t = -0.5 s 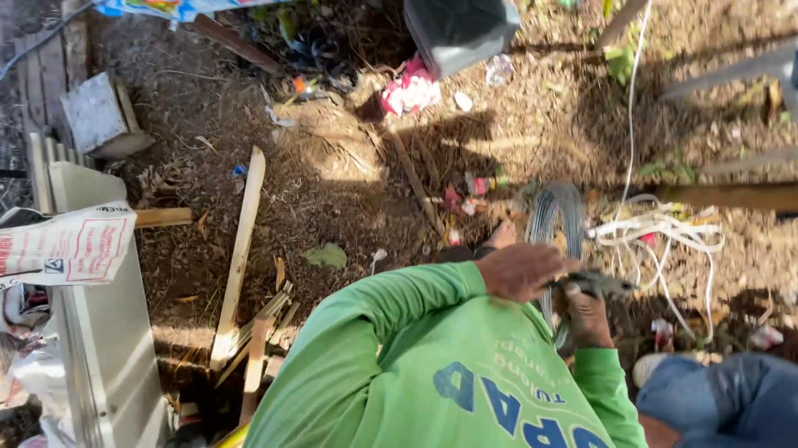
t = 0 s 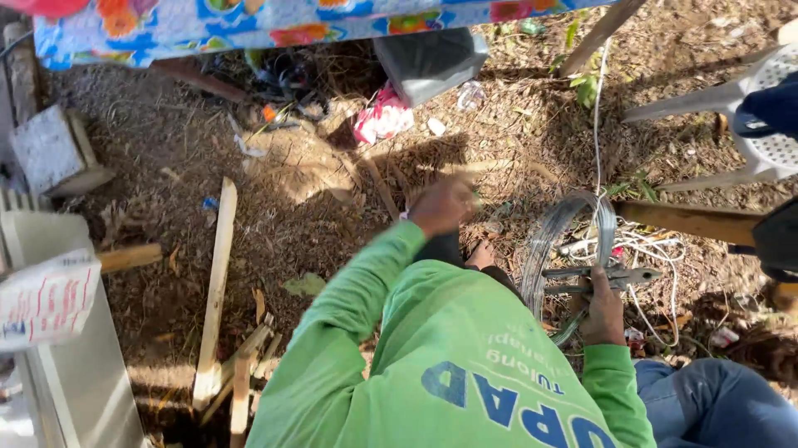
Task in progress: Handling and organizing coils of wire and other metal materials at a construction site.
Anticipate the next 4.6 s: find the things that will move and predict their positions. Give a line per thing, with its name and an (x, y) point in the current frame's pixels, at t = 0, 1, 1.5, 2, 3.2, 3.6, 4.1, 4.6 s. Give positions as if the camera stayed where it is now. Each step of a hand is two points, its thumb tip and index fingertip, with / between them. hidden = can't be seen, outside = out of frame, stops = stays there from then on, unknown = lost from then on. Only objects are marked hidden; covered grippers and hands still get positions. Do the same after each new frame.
coil of steel wire: (567, 268) (541, 261) (548, 299) (609, 357) outside outside outside outside
black-handled pliers: (605, 279) (566, 298) (570, 334) (615, 379) outside outside outside outside
right hand: (599, 268)/(588, 277) (572, 283)/(548, 282) (578, 323)/(552, 324) (618, 368)/(588, 368) outside outside outside outside

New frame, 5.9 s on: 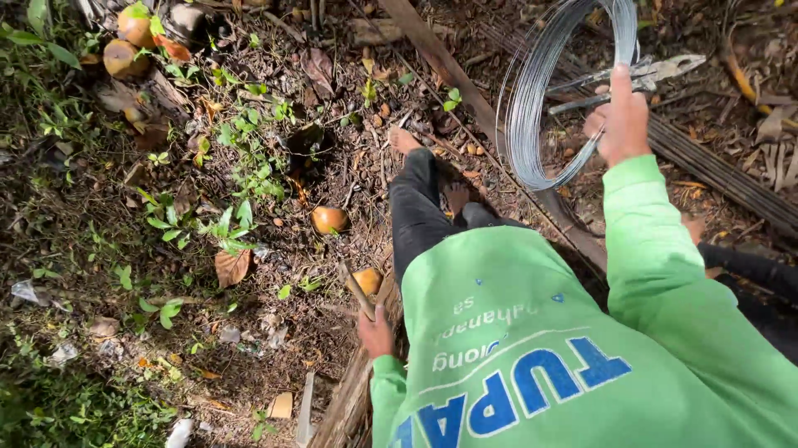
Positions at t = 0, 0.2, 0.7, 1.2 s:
coil of steel wire: (567, 90) (568, 8) outside outside
black-handled pliers: (633, 80) outside outside outside
wooden-handled claw hammer: (358, 292) (327, 237) (287, 102) outside
left hand: (380, 303)/(376, 306) (346, 253)/(343, 257) (314, 105)/(318, 116) outside
right hand: (626, 67)/(604, 92) outside/(638, 7) outside outside

